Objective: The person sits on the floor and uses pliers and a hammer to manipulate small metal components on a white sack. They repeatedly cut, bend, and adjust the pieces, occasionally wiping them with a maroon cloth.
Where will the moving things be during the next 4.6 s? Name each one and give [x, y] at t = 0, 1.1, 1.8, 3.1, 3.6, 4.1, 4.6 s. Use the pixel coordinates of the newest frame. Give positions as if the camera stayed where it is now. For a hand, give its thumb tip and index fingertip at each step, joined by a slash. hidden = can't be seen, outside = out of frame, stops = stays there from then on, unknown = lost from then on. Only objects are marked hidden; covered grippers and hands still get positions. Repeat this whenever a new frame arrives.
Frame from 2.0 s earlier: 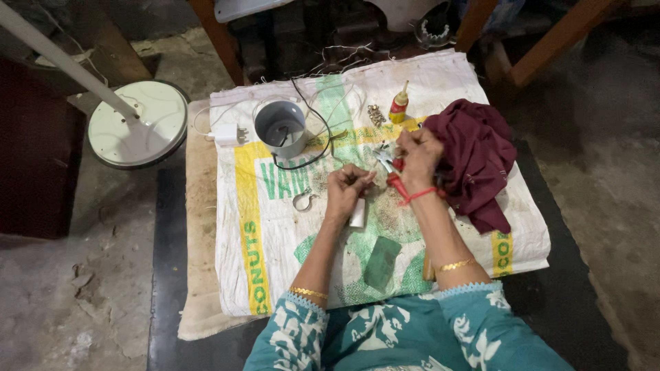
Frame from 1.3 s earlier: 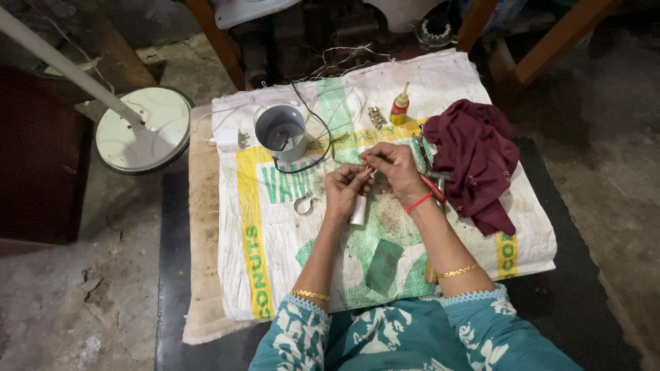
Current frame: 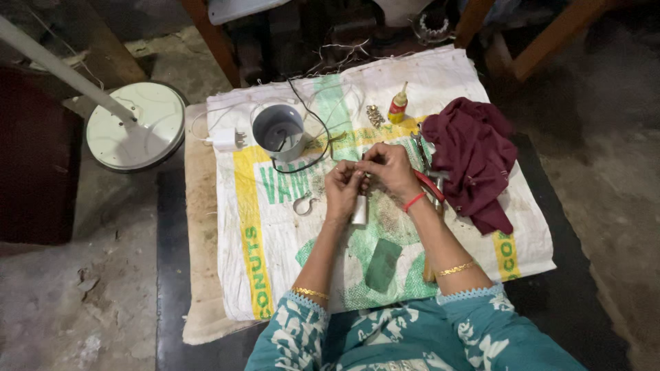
maroon cloth: [473, 157] [473, 157] [473, 157] [449, 129] [433, 140] [468, 143] [448, 131]
right hand: [362, 166]/[366, 164] [365, 146]/[364, 152] [365, 152]/[371, 167] [443, 141]/[448, 131] [420, 153]/[414, 116] [443, 101]/[443, 85] [440, 136]/[452, 108]

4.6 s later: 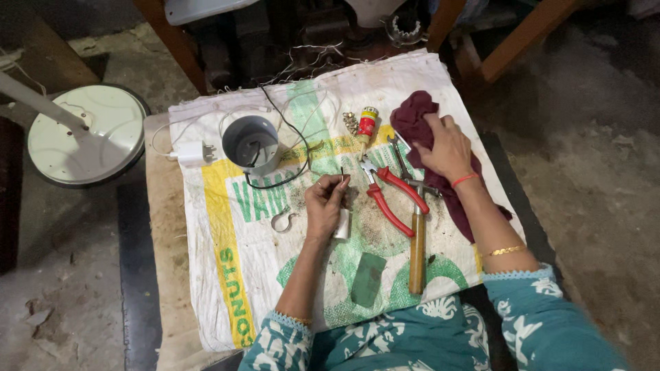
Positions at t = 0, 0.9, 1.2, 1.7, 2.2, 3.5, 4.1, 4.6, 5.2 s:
maroon cloth: [428, 139] [424, 145] [421, 142] [469, 155] [448, 159] [457, 180] stops
small yellow and red nozzle bottle: [366, 125] [366, 125] [366, 125] [366, 125] [366, 125] [394, 88] [394, 103] stops
white cylindrical capacitor with wire leads: [342, 222] [344, 220] [345, 221] [344, 221] [345, 220] [345, 219] [343, 233] [349, 236] [344, 235]
right hand: [422, 147]/[433, 118] [403, 160]/[399, 131] [399, 152]/[404, 122] [455, 126]/[465, 102] [431, 144]/[451, 105] [390, 103]/[400, 85] [352, 180]/[357, 181] [338, 185]/[343, 190] [340, 176]/[341, 187]

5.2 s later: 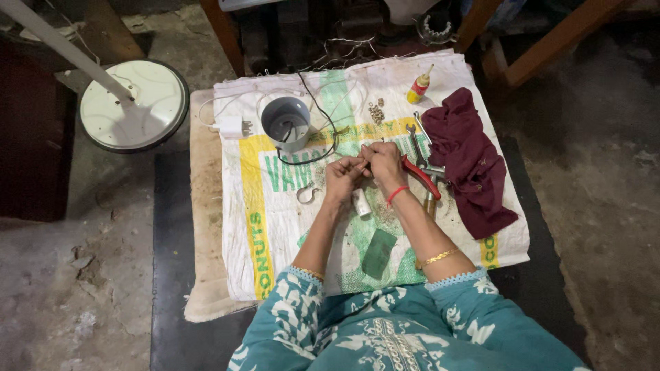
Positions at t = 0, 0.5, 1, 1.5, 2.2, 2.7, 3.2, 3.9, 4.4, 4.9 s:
red-handled pliers: [418, 174] [418, 174] [418, 174] [418, 174] [398, 169] [390, 177] stops
right hand: [364, 148]/[363, 159] [370, 149]/[364, 152] [360, 147]/[367, 157] [370, 146]/[367, 144] [391, 188]/[403, 167] [394, 195]/[390, 177] [400, 195]/[398, 175] [399, 194]/[396, 179] [396, 198]/[397, 177] [399, 203]/[396, 176]

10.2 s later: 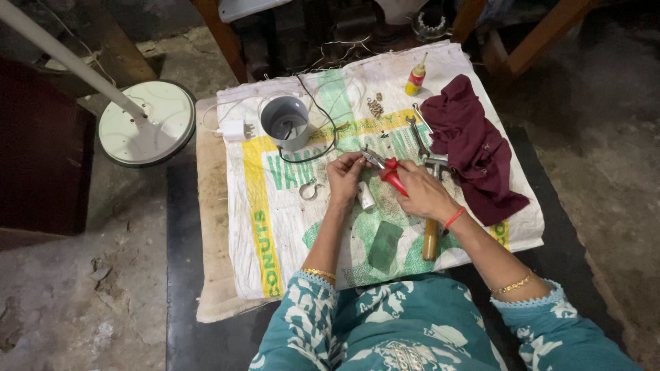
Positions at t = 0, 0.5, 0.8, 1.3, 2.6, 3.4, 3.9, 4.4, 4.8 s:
red-handled pliers: [390, 172] [390, 172] [390, 172] [391, 172] [413, 159] stops
right hand: [400, 194]/[398, 174] [399, 190]/[400, 176] [399, 192]/[404, 183] [397, 192]/[404, 181] [367, 147]/[370, 147] [363, 149]/[362, 147] [366, 144]/[370, 153] [374, 138]/[367, 147] [370, 138]/[367, 146]

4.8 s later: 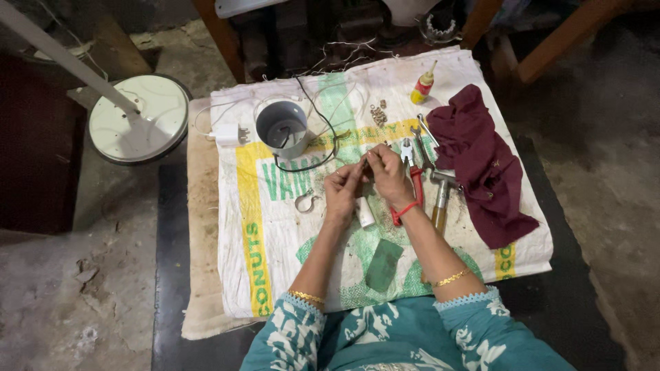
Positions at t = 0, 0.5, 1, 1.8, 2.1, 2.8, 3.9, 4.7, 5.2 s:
hammer with wooden handle: [438, 216] [438, 216] [438, 216] [438, 216] [438, 216] [438, 216] [432, 225] [398, 202] [382, 191]
left hand: [359, 169]/[366, 169] [358, 169]/[363, 168] [359, 170]/[366, 169] [365, 176]/[370, 169] [367, 173]/[372, 167] [365, 174]/[366, 159] [359, 169]/[363, 164] [351, 186]/[352, 183] [354, 184]/[351, 182]
right hand: [369, 154]/[366, 162] [365, 159]/[363, 161] [366, 158]/[363, 162] [366, 160]/[366, 163] [368, 155]/[366, 160] [369, 156]/[361, 154] [418, 210]/[432, 192] [390, 219]/[396, 184] [379, 206]/[378, 174]

